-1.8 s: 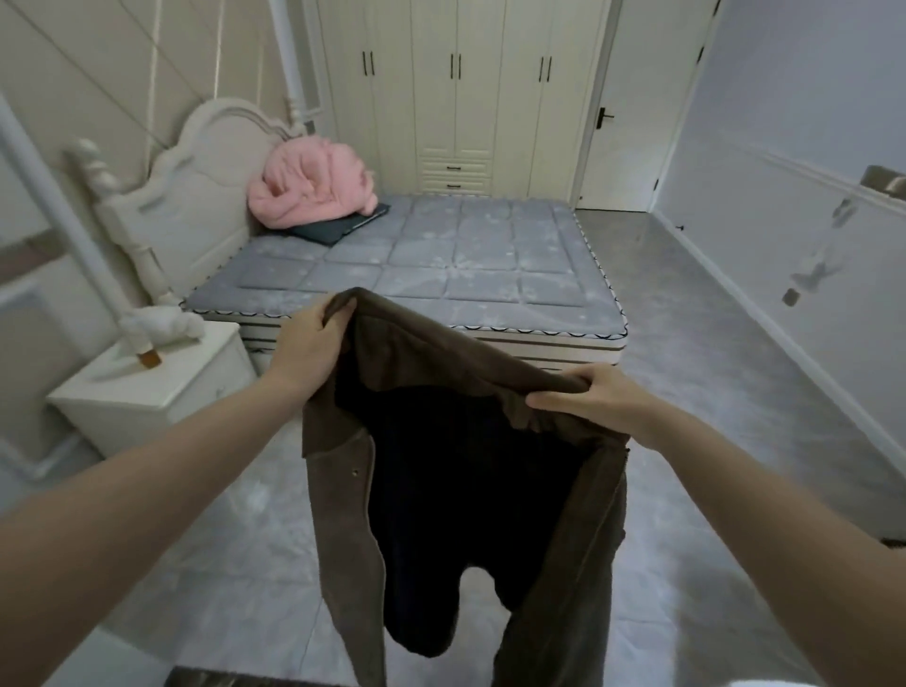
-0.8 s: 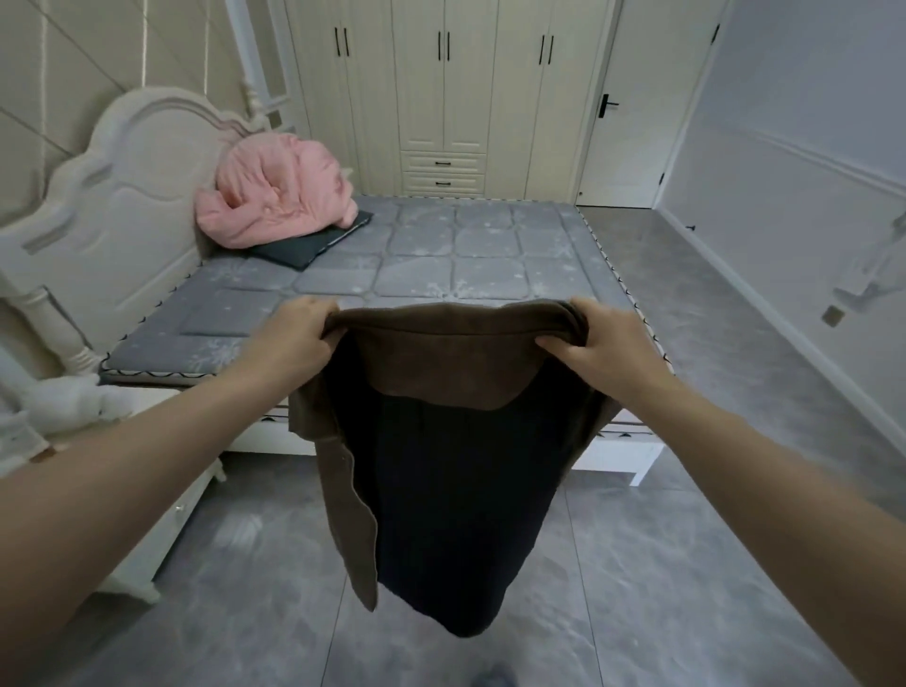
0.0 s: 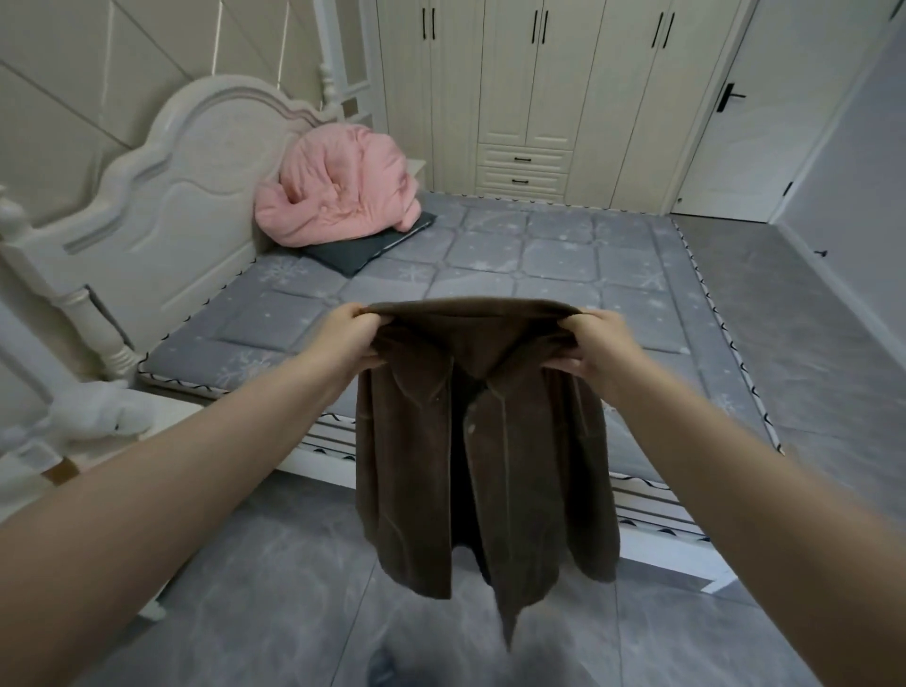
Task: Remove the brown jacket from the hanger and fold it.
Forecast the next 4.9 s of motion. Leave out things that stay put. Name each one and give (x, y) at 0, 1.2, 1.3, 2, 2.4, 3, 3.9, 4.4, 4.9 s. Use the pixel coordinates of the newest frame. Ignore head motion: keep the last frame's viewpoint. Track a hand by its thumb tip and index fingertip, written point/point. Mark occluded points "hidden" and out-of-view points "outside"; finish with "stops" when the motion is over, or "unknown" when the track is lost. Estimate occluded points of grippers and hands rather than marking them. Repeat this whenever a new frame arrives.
brown leather jacket: (481, 439) (472, 282) (480, 271) (485, 294) (491, 348) (500, 357) (492, 357) (492, 357) (495, 347)
left hand: (391, 315)/(396, 313) (454, 199)/(437, 203) (460, 193)/(437, 195) (478, 226)/(467, 228) (480, 279)/(475, 281) (477, 291)/(470, 283) (488, 353)/(487, 339) (484, 377)/(487, 364) (417, 362)/(407, 346)
right hand: (561, 329)/(545, 320) (561, 232)/(568, 220) (559, 215)/(569, 201) (537, 237)/(546, 236) (538, 291)/(544, 294) (526, 304)/(539, 293) (503, 373)/(513, 363) (498, 382)/(508, 372) (482, 371)/(479, 368)

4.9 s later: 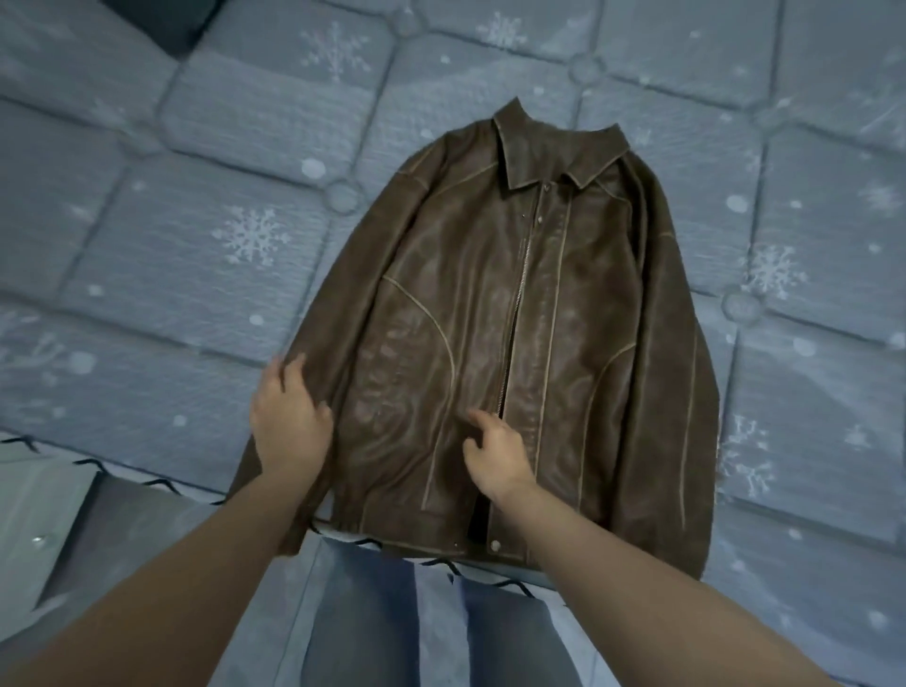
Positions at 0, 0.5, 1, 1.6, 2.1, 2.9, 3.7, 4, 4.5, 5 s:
brown leather jacket: (510, 347) (467, 339) (368, 283) (354, 267) (309, 262) (364, 297) (508, 350) (524, 356) (528, 352) (536, 355)
left hand: (322, 406)/(297, 361) (254, 401)/(250, 394) (74, 208)/(72, 197) (42, 210)/(22, 216) outside (210, 179)/(210, 168) (517, 392)/(540, 362) (574, 448)/(585, 414) (618, 463)/(622, 454) (723, 474)/(697, 453)
right hand: (471, 440)/(467, 410) (307, 378)/(337, 365) (159, 267)/(180, 243) (185, 293)/(191, 238) (78, 275)/(81, 201) (326, 198)/(336, 205) (583, 421)/(590, 412) (620, 452)/(662, 452) (766, 467)/(757, 469) (754, 461)/(781, 458)

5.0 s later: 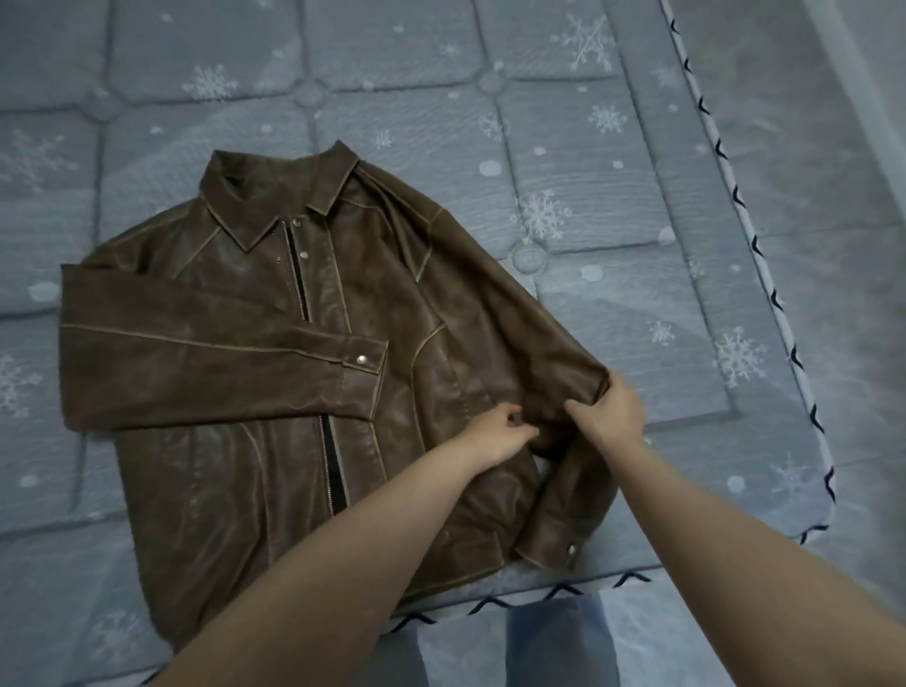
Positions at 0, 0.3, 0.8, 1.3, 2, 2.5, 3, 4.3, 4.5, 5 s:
brown leather jacket: (319, 397) (354, 385) (390, 373) (427, 356) (466, 330) (471, 305) (438, 351) (333, 392) (344, 382) (344, 382)
left hand: (537, 429)/(522, 415) (555, 417)/(545, 433) (613, 338)/(597, 347) (597, 300)/(606, 315) (672, 276)/(651, 255) (634, 232)/(615, 220) (591, 242)/(600, 258) (229, 434)/(221, 412) (319, 402)/(322, 366) (292, 287)/(282, 281)
right hand: (566, 402)/(591, 387) (648, 399)/(639, 401) (729, 229)/(727, 223) (642, 341)/(638, 339) (736, 235)/(719, 250) (759, 243)/(746, 251) (669, 262)/(670, 258) (347, 439)/(339, 368) (345, 428)/(341, 366) (381, 270)/(379, 254)

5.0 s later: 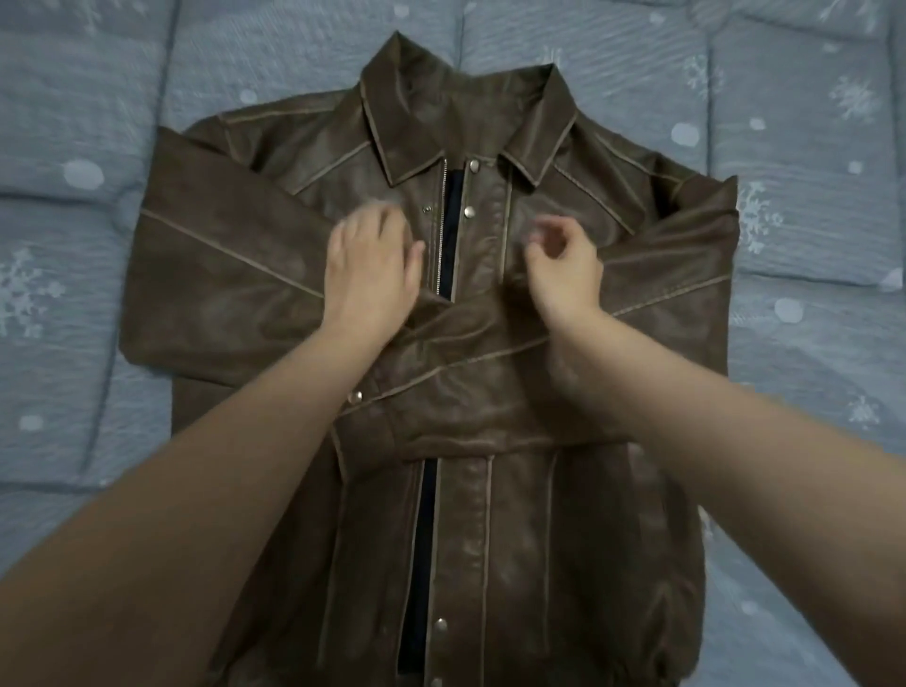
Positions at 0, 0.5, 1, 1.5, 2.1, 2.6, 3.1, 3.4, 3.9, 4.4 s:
brown leather jacket: (446, 382) (448, 353) (444, 363) (434, 469) (427, 504) (439, 532) (435, 555) (419, 547) stops
left hand: (412, 244)/(397, 232) (382, 105)/(348, 60) (386, 131)/(365, 108) (311, 370)/(300, 301) outside/(297, 680) outside outside outside outside outside
right hand: (532, 247)/(531, 224) (547, 125)/(599, 91) (550, 169)/(572, 135) (597, 382)/(605, 334) outside/(595, 648) outside outside outside outside outside

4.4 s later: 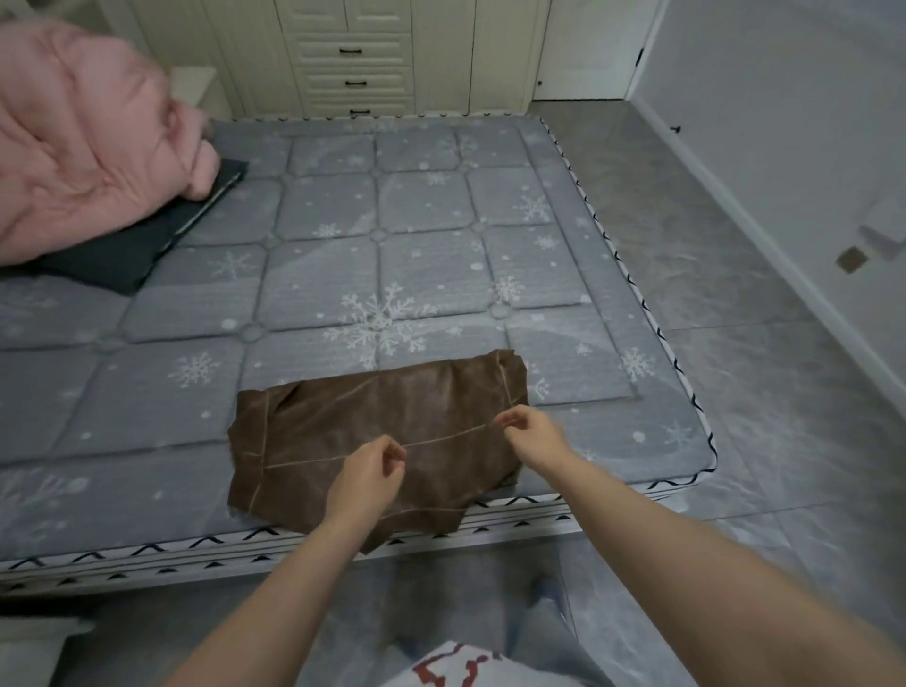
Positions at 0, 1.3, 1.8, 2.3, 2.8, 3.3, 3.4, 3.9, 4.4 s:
brown leather jacket: (379, 442) (379, 442) (379, 442) (388, 441) (372, 457) (381, 448) (385, 446) (378, 443) (353, 448)
left hand: (400, 458)/(404, 457) (494, 387)/(485, 375) (529, 392)/(530, 386) (539, 414)/(509, 410) (533, 425)/(487, 417) (508, 439)/(484, 416) (518, 436)/(479, 414) (495, 384)/(438, 403) (416, 418)/(412, 418)
right hand: (508, 429)/(493, 424) (530, 337)/(519, 337) (540, 332)/(531, 326) (502, 353)/(496, 334) (503, 383)/(502, 369) (491, 371)/(491, 364) (482, 365)/(485, 360) (450, 366)/(450, 359) (382, 371)/(414, 336)

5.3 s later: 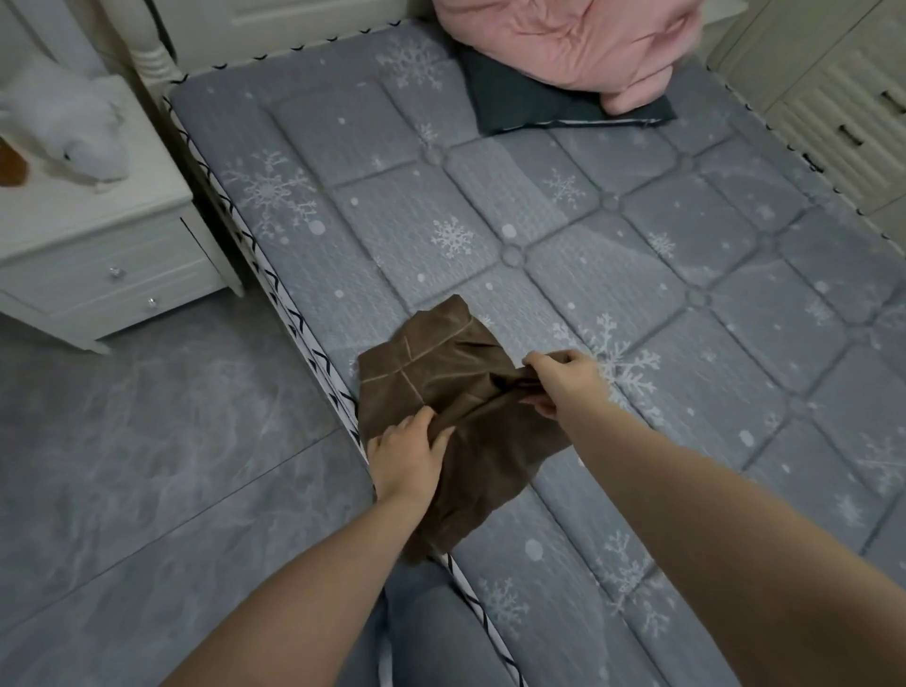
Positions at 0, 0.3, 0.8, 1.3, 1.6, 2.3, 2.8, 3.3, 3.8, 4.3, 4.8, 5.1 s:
brown leather jacket: (460, 425) (457, 417) (450, 420) (448, 424) (453, 430) (450, 431) (444, 335) (447, 287) (509, 276) (597, 353) outside outside
left hand: (450, 421)/(436, 425) (429, 388)/(418, 395) (391, 353)/(374, 351) (400, 356)/(366, 359) (411, 372)/(391, 374) (414, 391)/(405, 386) (413, 300)/(406, 284) (370, 243)/(379, 166) (381, 200)/(409, 138) (499, 247)/(542, 217) (746, 511)/(793, 527) outside
right hand: (526, 356)/(538, 362) (490, 318)/(506, 331) (449, 332)/(453, 301) (437, 340)/(478, 305) (444, 345)/(466, 348) (457, 349)/(464, 345) (498, 323)/(507, 280) (527, 181)/(538, 191) (650, 190)/(682, 157) (817, 390)/(893, 350) outside unknown

